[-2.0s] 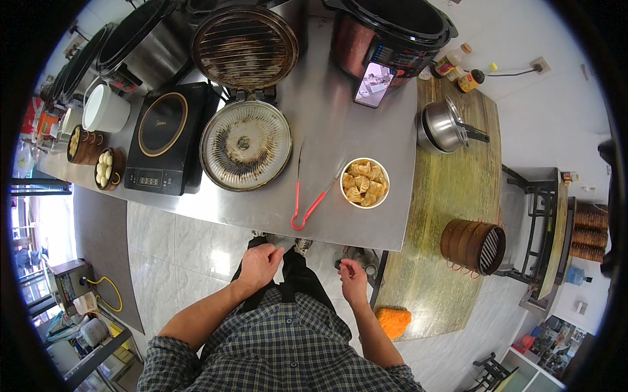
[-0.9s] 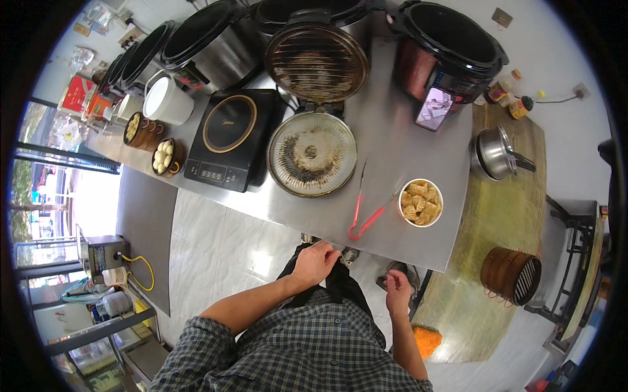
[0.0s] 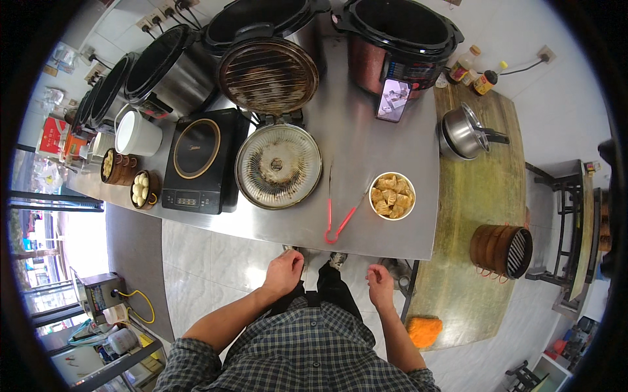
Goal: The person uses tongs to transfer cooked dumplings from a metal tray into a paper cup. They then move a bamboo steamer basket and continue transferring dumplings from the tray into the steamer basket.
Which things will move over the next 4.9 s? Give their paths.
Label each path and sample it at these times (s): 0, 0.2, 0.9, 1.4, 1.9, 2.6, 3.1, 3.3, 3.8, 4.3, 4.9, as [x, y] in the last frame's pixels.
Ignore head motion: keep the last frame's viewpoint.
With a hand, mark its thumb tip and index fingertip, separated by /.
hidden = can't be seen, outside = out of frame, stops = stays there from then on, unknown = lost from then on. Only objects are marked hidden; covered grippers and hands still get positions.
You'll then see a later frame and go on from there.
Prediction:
bamboo steamer basket: [111, 166] [111, 166] [111, 166] [111, 166] [111, 166] [107, 165] [141, 162] [188, 154] [257, 150] [240, 148] [249, 146]
translucent round steamer liner: hidden hidden hidden hidden hidden hidden [150, 180] [194, 170] hidden hidden hidden
batch of dumplings: [108, 165] [108, 165] [108, 165] [108, 165] [108, 165] [103, 163] [137, 160] [186, 152] [216, 152] [249, 154] hidden
left hand: [299, 261]/[298, 259] [263, 259]/[262, 258] [151, 216]/[156, 217] [148, 198]/[154, 201] [112, 176]/[119, 175] [100, 169]/[103, 168] [125, 176]/[132, 168] [162, 165]/[172, 159] [243, 177]/[241, 165] [223, 166]/[220, 157] [233, 169]/[228, 159]
right hand: [368, 272]/[369, 268] [363, 271]/[363, 267] [293, 269]/[293, 263] [284, 269]/[285, 263] [249, 259]/[253, 255] [207, 260]/[212, 257] [275, 269]/[278, 264] [300, 271]/[302, 266] [294, 244]/[296, 238] [252, 171]/[260, 161] [255, 163]/[266, 148]

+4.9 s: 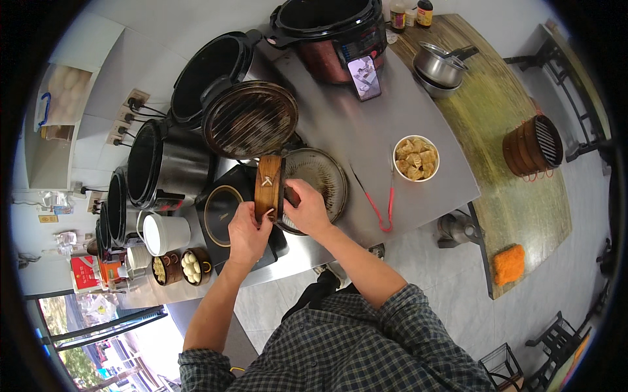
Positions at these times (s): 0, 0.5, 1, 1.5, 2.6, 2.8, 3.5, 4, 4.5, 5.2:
bamboo steamer basket: [270, 187] [278, 190] [275, 192] [241, 205] [232, 237] [232, 238] [233, 242] [239, 241] [247, 234] [264, 223]
translucent round steamer liner: hidden hidden [302, 192] [287, 191] [303, 190] [294, 187] stops
batch of dumplings: hidden hidden [301, 191] [283, 188] [304, 189] [295, 184] [292, 183] [293, 184] [294, 187] [294, 181]
left hand: [267, 216]/[258, 209] [276, 218]/[266, 208] [273, 219]/[263, 211] [240, 234]/[233, 231] [232, 263]/[228, 260] [231, 265]/[228, 262] [231, 270]/[227, 268] [234, 267]/[233, 264] [238, 248]/[242, 248] [256, 238]/[257, 239]
right hand: [283, 200]/[285, 182] [297, 200]/[300, 191] [309, 197]/[316, 196] [285, 209]/[291, 207] [314, 179]/[322, 174] [300, 207]/[300, 197] [299, 197]/[298, 196] [297, 195]/[302, 193] [298, 189]/[302, 188] [291, 197]/[295, 195]

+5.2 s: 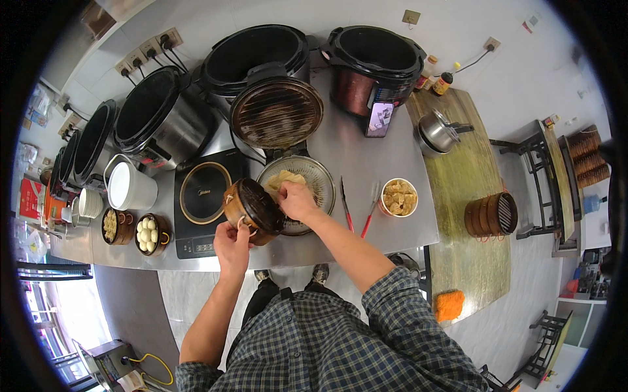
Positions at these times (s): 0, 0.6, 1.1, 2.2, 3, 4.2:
bamboo steamer basket: [253, 211] [253, 208] [255, 205] [266, 205] [258, 202] [255, 207]
translucent round steamer liner: [285, 185] [284, 185] [283, 184] [291, 181] [299, 178] [332, 196]
left hand: [242, 222]/[241, 224] [242, 222]/[241, 224] [246, 221]/[244, 222] [254, 213]/[254, 217] [249, 210]/[249, 213] [235, 224]/[236, 224]
right hand: [278, 196]/[283, 196] [283, 190]/[287, 190] [283, 185]/[287, 185] [286, 181]/[287, 185] [304, 174]/[303, 175] [358, 189]/[352, 189]

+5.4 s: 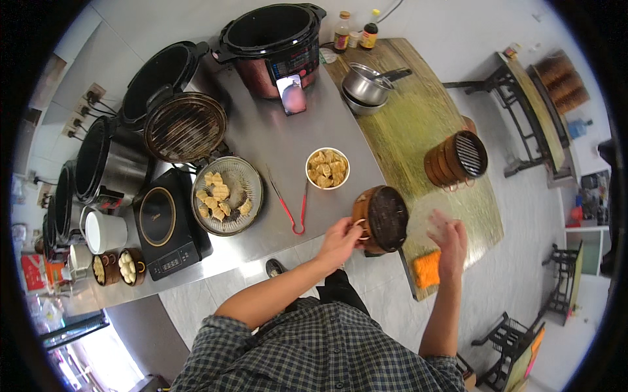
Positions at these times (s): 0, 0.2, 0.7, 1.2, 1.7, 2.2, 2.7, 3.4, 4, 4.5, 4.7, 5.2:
bamboo steamer basket: [381, 220] [414, 210] [420, 210] stops
bamboo steamer basket with dumplings: [103, 269] [103, 269] [103, 269] [103, 269] [103, 269] [103, 269] [103, 269] [103, 269] [114, 265] [95, 274] [112, 271] [275, 253]
translucent round steamer liner: [429, 219] [455, 218] [452, 216] [422, 208] stops
left hand: [360, 226]/[362, 223] [396, 217]/[397, 218] [395, 236]/[391, 240] [297, 276]/[296, 276] [257, 297]/[259, 295] [235, 318]/[238, 318] [229, 323]/[232, 322] [126, 289]/[129, 287] [105, 273]/[107, 274] [88, 288]/[89, 285] [98, 285]/[99, 279] [239, 244]/[247, 240]
right hand: [451, 225]/[446, 226] [474, 220]/[470, 220] [447, 217]/[450, 208] [408, 223]/[415, 213] [359, 222]/[361, 212] [419, 263]/[427, 255] [432, 258]/[436, 248] [382, 279]/[384, 280] [315, 288]/[322, 283] [278, 280]/[282, 276] [220, 269]/[221, 263] [327, 252]/[328, 250]

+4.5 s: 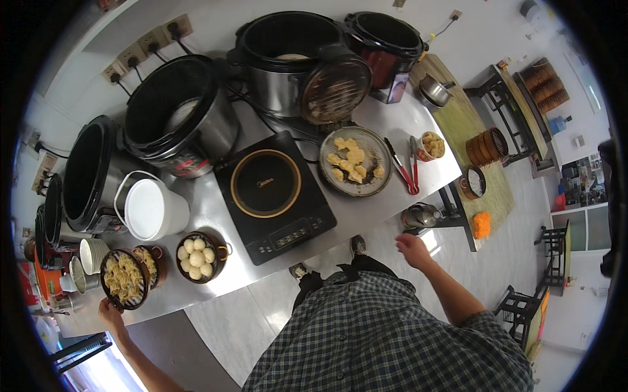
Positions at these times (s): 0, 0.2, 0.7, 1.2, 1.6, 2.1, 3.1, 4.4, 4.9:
bamboo steamer basket with dumplings: [126, 278] [175, 266] [440, 197] [462, 193] [464, 189] [452, 178] stops
red-handled tongs: [406, 171] [406, 171] [406, 171] [402, 167] [400, 169] [350, 193] [361, 198] [357, 179] [351, 186]
left hand: [111, 300]/[114, 296] [144, 291]/[145, 282] [388, 202]/[391, 199] [410, 181]/[387, 166] [406, 182]/[388, 172] [347, 216]/[334, 201] [349, 222]/[345, 203] [344, 206]/[341, 188] [348, 205]/[335, 193]
right hand: [397, 244]/[396, 241] [369, 230]/[360, 228] [448, 205]/[446, 204] [470, 208]/[472, 209] [472, 203]/[475, 202] [461, 193]/[465, 191] stops

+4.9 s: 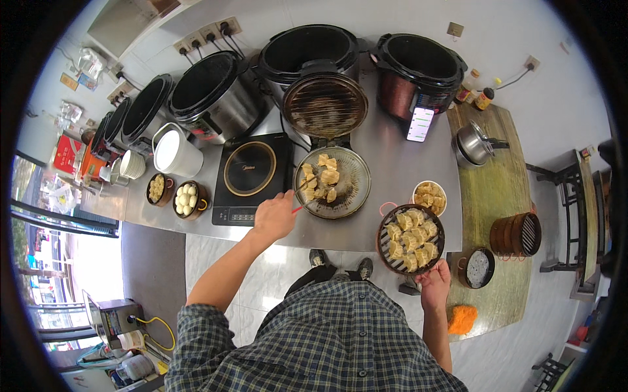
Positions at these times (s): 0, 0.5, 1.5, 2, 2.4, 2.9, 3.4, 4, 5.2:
bamboo steamer basket with dumplings: [410, 239] [403, 239] [396, 231] [397, 232] [400, 234] [399, 231] [397, 231] stops
red-handled tongs: [302, 198] [307, 188] [307, 200] [320, 201] [305, 205] [300, 203] [308, 205] [299, 204] [294, 214]
left hand: [294, 213]/[289, 198] [300, 196]/[296, 184] [294, 215]/[294, 199] [304, 214]/[302, 204] [297, 222]/[292, 211] [292, 220]/[287, 206] [298, 222]/[292, 210] [283, 221]/[282, 208] [286, 230]/[281, 215]
right hand: [429, 267]/[431, 269] [422, 266]/[425, 268] [418, 261]/[421, 261] [418, 261]/[422, 263] [420, 263]/[423, 263] [421, 260]/[424, 261] stops

